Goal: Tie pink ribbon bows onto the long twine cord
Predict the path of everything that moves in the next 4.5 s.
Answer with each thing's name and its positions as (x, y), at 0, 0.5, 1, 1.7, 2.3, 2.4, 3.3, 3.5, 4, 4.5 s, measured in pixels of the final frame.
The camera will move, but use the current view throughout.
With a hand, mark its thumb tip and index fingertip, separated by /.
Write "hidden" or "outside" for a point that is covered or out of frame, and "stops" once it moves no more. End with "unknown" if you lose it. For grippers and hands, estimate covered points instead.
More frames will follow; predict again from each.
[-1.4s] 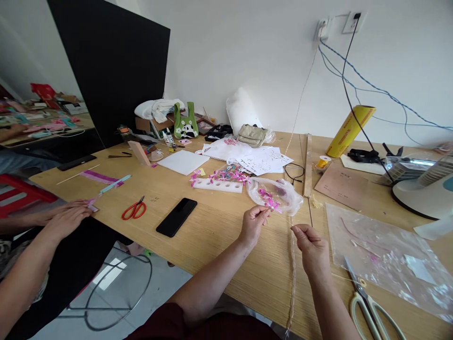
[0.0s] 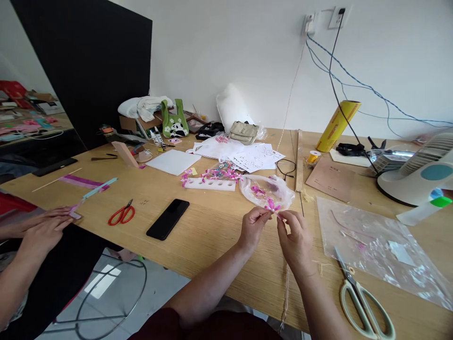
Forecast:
pink ribbon bow: (274, 209) (271, 208) (272, 209) (272, 214) (275, 215) (275, 216) (269, 205) (275, 211) (271, 203) (270, 199)
thin yellow thread: (319, 263) (318, 263) (317, 264) (290, 242) (294, 247) (295, 248) (272, 227) (275, 222) (278, 226) (273, 225)
left hand: (271, 213)/(273, 215) (268, 213)/(271, 216) (270, 215)/(273, 219) (268, 217)/(271, 219) (271, 217)/(272, 218) (271, 218)/(273, 220) (268, 207)/(271, 210) (274, 215)/(278, 218) (269, 206)/(270, 210) (269, 202)/(271, 205)
right hand: (280, 219)/(277, 214) (273, 223)/(275, 217) (275, 217)/(270, 213) (289, 213)/(288, 205) (289, 210)/(287, 207) (286, 212)/(286, 207) (274, 232)/(274, 242) (279, 229)/(279, 237) (280, 228)/(281, 236) (275, 230)/(273, 237)

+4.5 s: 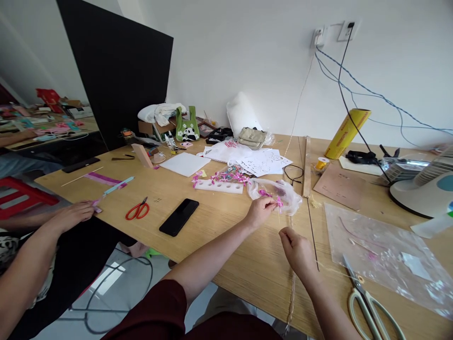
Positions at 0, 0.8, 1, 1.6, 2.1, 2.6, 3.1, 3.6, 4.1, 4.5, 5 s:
pink ribbon bow: (278, 202) (284, 210) (278, 205) (287, 219) (280, 208) (278, 207) (287, 214) (285, 225) (279, 205) (292, 240) (272, 200)
thin yellow thread: (280, 228) (289, 224) (276, 232) (291, 226) (277, 229) (274, 231) (287, 225) (290, 222) (278, 232) (298, 215) (277, 227)
left hand: (277, 205)/(278, 208) (283, 213)/(284, 216) (277, 208)/(279, 210) (286, 221)/(286, 223) (278, 212)/(279, 215) (276, 211)/(279, 213) (284, 216)/(285, 220) (286, 225)/(288, 230) (277, 208)/(279, 212) (290, 238)/(294, 244) (270, 204)/(272, 208)
right hand: (282, 232)/(280, 239) (292, 222)/(292, 229) (278, 237)/(276, 245) (294, 224)/(294, 231) (277, 235)/(277, 243) (275, 236)/(273, 244) (288, 225)/(287, 233) (293, 223)/(293, 231) (279, 236)/(278, 245) (300, 214)/(299, 221) (280, 229)/(281, 239)

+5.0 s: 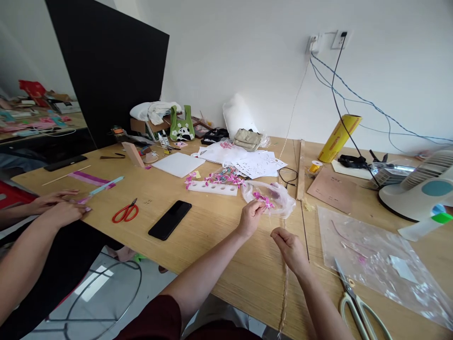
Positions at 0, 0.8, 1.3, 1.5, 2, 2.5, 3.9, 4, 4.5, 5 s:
pink ribbon bow: (265, 203) (268, 201) (273, 205) (275, 206) (274, 207) (274, 209) (276, 210) (275, 209) (273, 215) (267, 213)
thin yellow thread: (270, 230) (289, 233) (274, 219) (278, 219) (275, 220) stops
left hand: (264, 207)/(266, 211) (267, 204)/(267, 210) (271, 206)/(272, 211) (274, 209)/(275, 213) (274, 208)/(276, 212) (274, 211)/(273, 214) (277, 214)/(278, 218) (277, 214)/(277, 217) (275, 218)/(275, 219) (272, 216)/(269, 219)
right hand: (273, 233)/(274, 243) (299, 223)/(296, 214) (272, 214)/(277, 211) (275, 212)/(275, 214) (273, 214)/(274, 213) (273, 216)/(273, 221) (276, 220)/(277, 223) stops

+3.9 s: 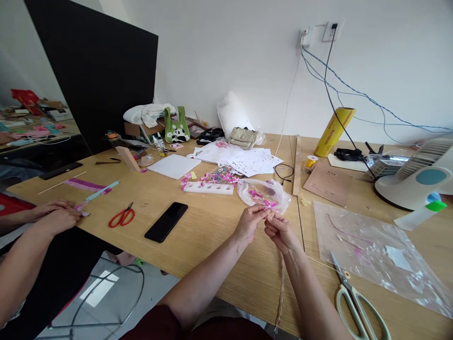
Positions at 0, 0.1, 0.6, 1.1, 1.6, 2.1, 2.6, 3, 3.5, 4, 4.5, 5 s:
pink ribbon bow: (268, 206) (268, 205) (266, 211) (261, 210) (258, 209) (255, 213) (258, 218) (261, 218) (263, 223) (263, 223) (263, 220) (267, 221)
thin yellow thread: (268, 218) (267, 217) (269, 221) (267, 219) (267, 219) (276, 233) (272, 237) (309, 263) (282, 251) (283, 254) (281, 247) (312, 263)
left hand: (270, 210)/(271, 214) (269, 210)/(270, 213) (268, 214)/(268, 215) (265, 213)/(263, 215) (263, 213)/(261, 215) (259, 216)/(256, 219) (264, 222)/(260, 222) (265, 221)/(263, 222) (265, 226)/(264, 227) (267, 229)/(264, 230) (265, 223)/(263, 225) (269, 223)/(269, 227)
right hand: (268, 216)/(271, 219) (267, 215)/(270, 219) (268, 219)/(269, 222) (267, 216)/(268, 220) (268, 216)/(270, 222) (277, 216)/(277, 206) (271, 221)/(267, 220) (271, 226)/(267, 225) (269, 224)/(270, 221) (270, 226)/(272, 220) (276, 226)/(278, 217) (270, 230)/(268, 229)

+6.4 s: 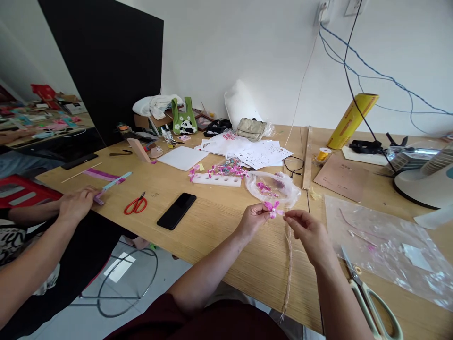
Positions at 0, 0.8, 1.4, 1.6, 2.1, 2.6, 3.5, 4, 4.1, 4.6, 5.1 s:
pink ribbon bow: (273, 209) (266, 203) (266, 201) (267, 201) (271, 198) (273, 199) (279, 197) (276, 198) (276, 198) (271, 197) (280, 199)
thin yellow thread: (293, 239) (274, 219) (274, 216) (271, 212) (273, 210) (274, 210) (281, 208) (277, 208) (276, 210) (273, 210) (279, 211)
left hand: (274, 214)/(271, 216) (270, 208)/(268, 210) (273, 206)/(268, 209) (273, 204)/(267, 208) (275, 201)/(272, 207) (277, 201)/(276, 205) (279, 203)/(282, 202) (277, 202)/(281, 204) (276, 201)/(277, 204) (276, 200)/(273, 205) (276, 202)/(281, 205)
right hand: (287, 216)/(287, 214) (275, 218)/(277, 222) (275, 215)/(276, 220) (271, 212)/(271, 216) (271, 209)/(267, 211) (273, 209)/(271, 211) (279, 207)/(274, 208) (276, 208)/(274, 214) (275, 208)/(273, 214) (273, 209)/(270, 211) (279, 209)/(277, 213)

